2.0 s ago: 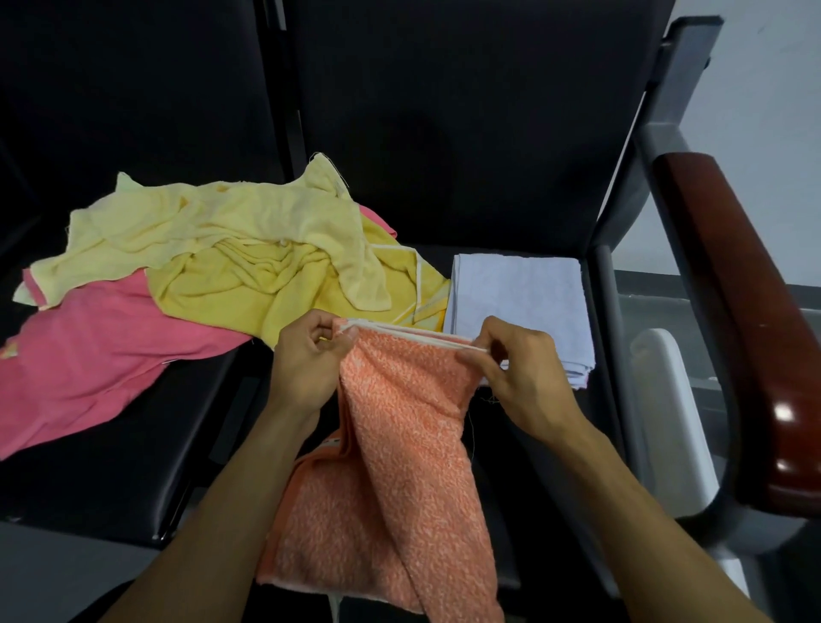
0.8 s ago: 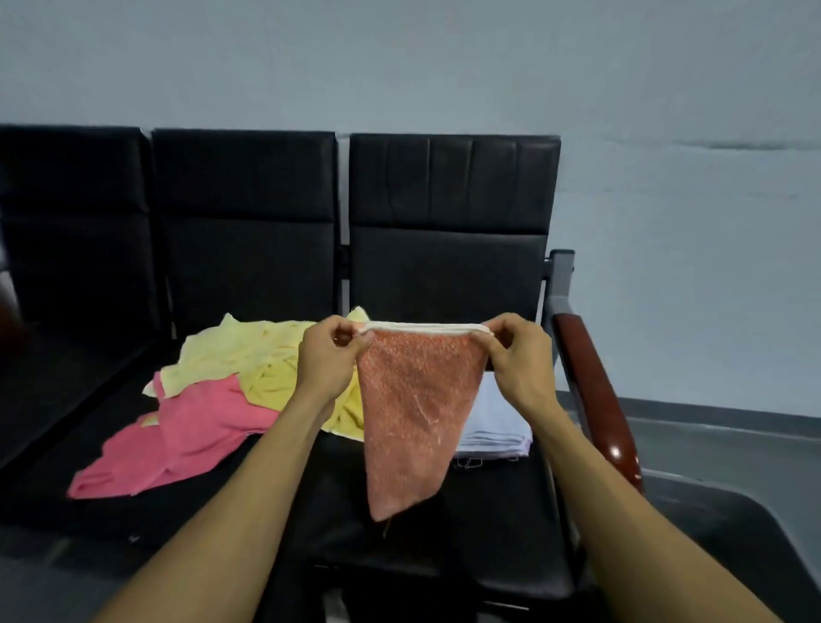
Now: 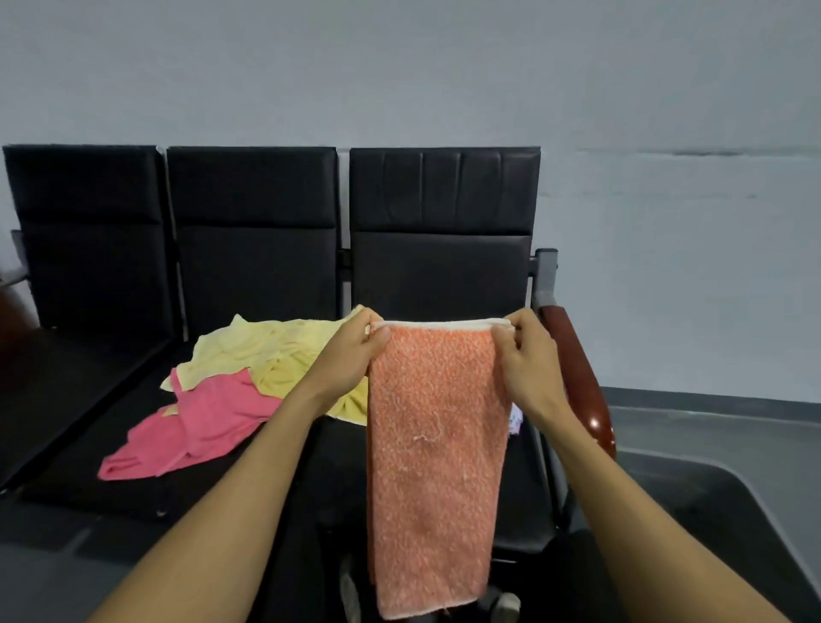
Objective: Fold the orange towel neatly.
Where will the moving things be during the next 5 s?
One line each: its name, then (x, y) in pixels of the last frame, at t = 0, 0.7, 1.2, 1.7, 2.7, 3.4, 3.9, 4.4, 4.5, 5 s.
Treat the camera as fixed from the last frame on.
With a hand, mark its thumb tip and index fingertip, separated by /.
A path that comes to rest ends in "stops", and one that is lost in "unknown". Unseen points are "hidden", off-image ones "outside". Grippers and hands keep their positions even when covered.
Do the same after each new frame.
orange patterned towel: (434, 462) (434, 468) (427, 469) (420, 480) (417, 479) (416, 476) (420, 479) (414, 502) (414, 499) (420, 455)
left hand: (386, 326)/(386, 343) (397, 401)/(395, 413) (391, 393)/(389, 397) (397, 399)/(394, 405) (384, 457)/(399, 447) (399, 443)/(400, 432) (418, 461)/(403, 435) (406, 466)/(391, 446) (403, 467)/(386, 453) (405, 441)/(398, 414)
right hand: (502, 322)/(498, 335) (475, 388)/(474, 402) (470, 386)/(471, 396) (458, 394)/(460, 402) (452, 468)/(440, 444) (429, 447)/(433, 431) (422, 468)/(440, 441) (439, 466)/(446, 457) (438, 464)/(446, 457) (452, 438)/(441, 429)

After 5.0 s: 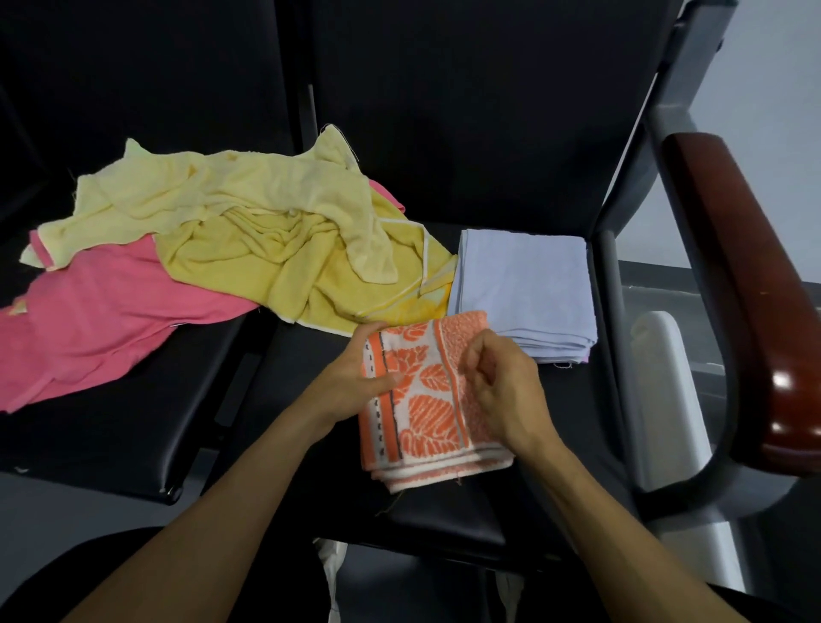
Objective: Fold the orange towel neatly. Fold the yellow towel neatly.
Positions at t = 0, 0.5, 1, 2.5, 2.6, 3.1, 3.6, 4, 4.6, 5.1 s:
orange patterned towel: (428, 398) (445, 352) (518, 286) (529, 279) stops
yellow towel with white trim: (300, 265) (300, 265) (300, 265) (288, 257) (281, 254) (292, 275) (301, 285) (311, 275) (304, 280) (290, 276)
left hand: (404, 374)/(393, 326) (417, 355)/(430, 312) (475, 276)/(469, 249) (364, 325)/(363, 279) (356, 314)/(352, 272) (405, 309)/(401, 324) (444, 304)/(434, 292) (482, 366)/(473, 323) (460, 338)/(469, 325) (415, 302)/(404, 316)
right hand: (485, 376)/(469, 367) (478, 358)/(472, 302) (560, 277)/(570, 247) (391, 297)/(387, 298) (363, 300)/(365, 303) (429, 305)/(438, 292) (445, 327)/(462, 302) (479, 295)/(488, 303) (478, 295)/(471, 301) (416, 352)/(441, 278)

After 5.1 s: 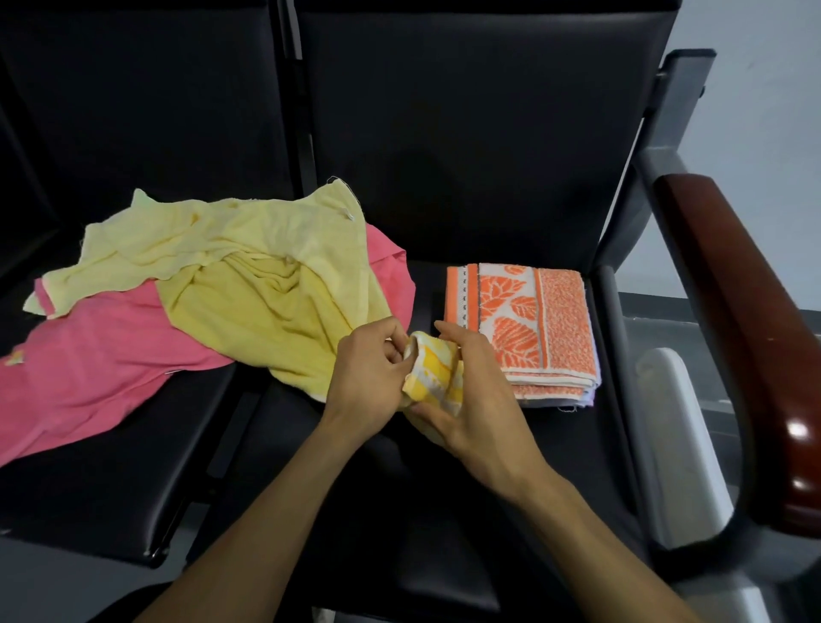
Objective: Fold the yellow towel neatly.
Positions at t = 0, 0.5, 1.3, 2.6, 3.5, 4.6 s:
yellow towel with white trim: (285, 324) (299, 325) (345, 321) (429, 398) (436, 399) (411, 399)
left hand: (410, 349)/(399, 365) (429, 369)/(414, 389) (419, 348)/(414, 356) (440, 368)/(435, 362) (448, 355)/(433, 318) (427, 327)/(384, 371)
right hand: (412, 403)/(436, 326) (531, 319)/(504, 340) (485, 323)/(469, 347) (462, 333)/(447, 340) (455, 344)/(457, 339) (454, 345)/(469, 321)

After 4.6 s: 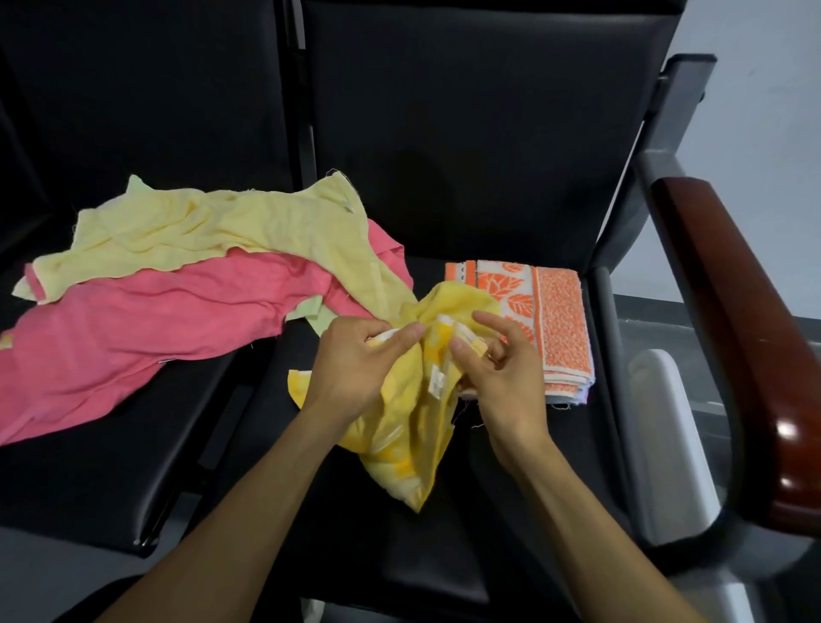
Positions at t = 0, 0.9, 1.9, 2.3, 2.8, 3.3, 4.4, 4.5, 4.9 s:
yellow towel with white trim: (408, 392) (415, 399) (400, 393) (389, 393) (377, 390) (360, 391) (380, 392) (381, 394) (383, 387)
left hand: (426, 320)/(381, 364) (427, 330)/(421, 330) (369, 323)/(377, 328) (331, 314)/(341, 319) (295, 312)/(308, 316) (240, 324)/(255, 327) (248, 315)/(257, 321) (247, 314)/(258, 319) (249, 311)/(260, 313)
right hand: (452, 339)/(468, 316) (439, 341)/(443, 346) (427, 347)/(462, 391) (439, 350)/(489, 394) (453, 366)/(480, 397) (479, 379)/(498, 398) (546, 378)/(549, 377) (545, 375)/(551, 374) (556, 357)/(553, 354)

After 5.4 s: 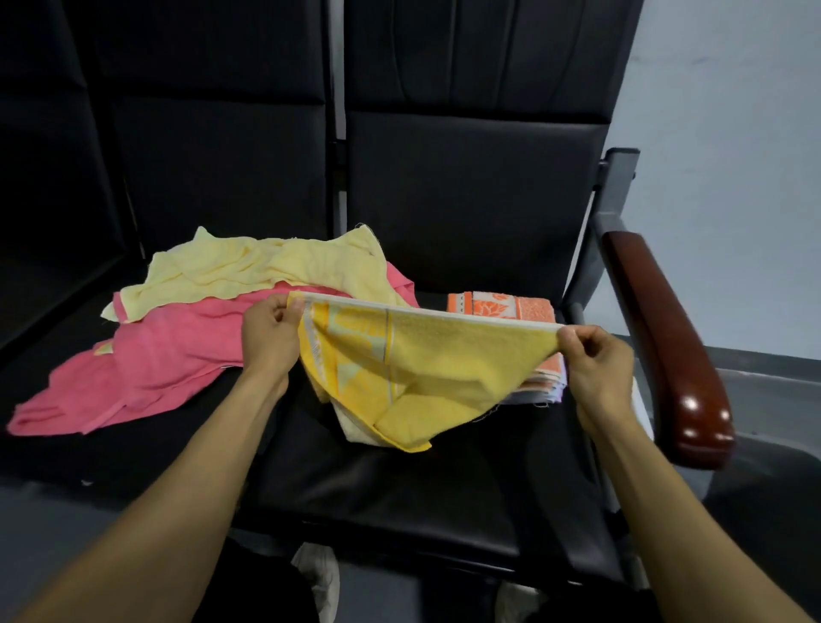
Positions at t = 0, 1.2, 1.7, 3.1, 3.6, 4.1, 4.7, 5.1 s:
yellow towel with white trim: (410, 366) (431, 367) (449, 480) (435, 470) (437, 476) (437, 476) (435, 479) (414, 470)
left hand: (297, 299)/(310, 303) (182, 165)/(204, 190) (202, 256)/(207, 284) (413, 351)/(413, 359) (440, 363)/(436, 365) (451, 368)/(434, 370) (423, 382)/(423, 375) (382, 361)/(383, 355)
right hand: (563, 330)/(556, 337) (788, 214)/(762, 242) (752, 281)/(734, 295) (470, 355)/(465, 360) (449, 363)/(447, 367) (456, 361)/(442, 376) (495, 384)/(485, 376) (473, 373)/(479, 371)

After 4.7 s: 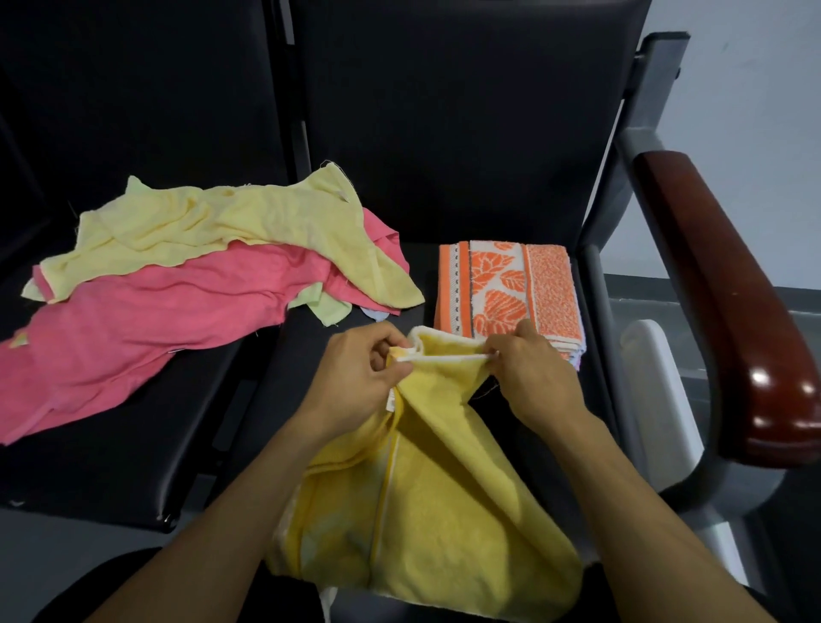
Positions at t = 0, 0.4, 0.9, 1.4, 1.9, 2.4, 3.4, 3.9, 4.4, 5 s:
yellow towel with white trim: (430, 482) (404, 473) (408, 473) (406, 465) (405, 472) (375, 377) (421, 534) (427, 557) (431, 472) (420, 468)
left hand: (409, 366)/(408, 358) (358, 339)/(358, 333) (359, 337)/(362, 328) (357, 330)/(357, 324) (345, 307)/(352, 307) (186, 142)/(201, 144) (109, 258)/(162, 293) (333, 336)/(341, 350) (379, 333)/(376, 336) (375, 318)/(373, 336)
right hand: (500, 358)/(488, 348) (472, 349)/(481, 345) (477, 351)/(485, 351) (486, 326)/(488, 342) (498, 321)/(499, 336) (570, 147)/(609, 190) outside/(781, 313) (551, 349)/(547, 361) (497, 333)/(503, 347) (502, 309)/(497, 339)

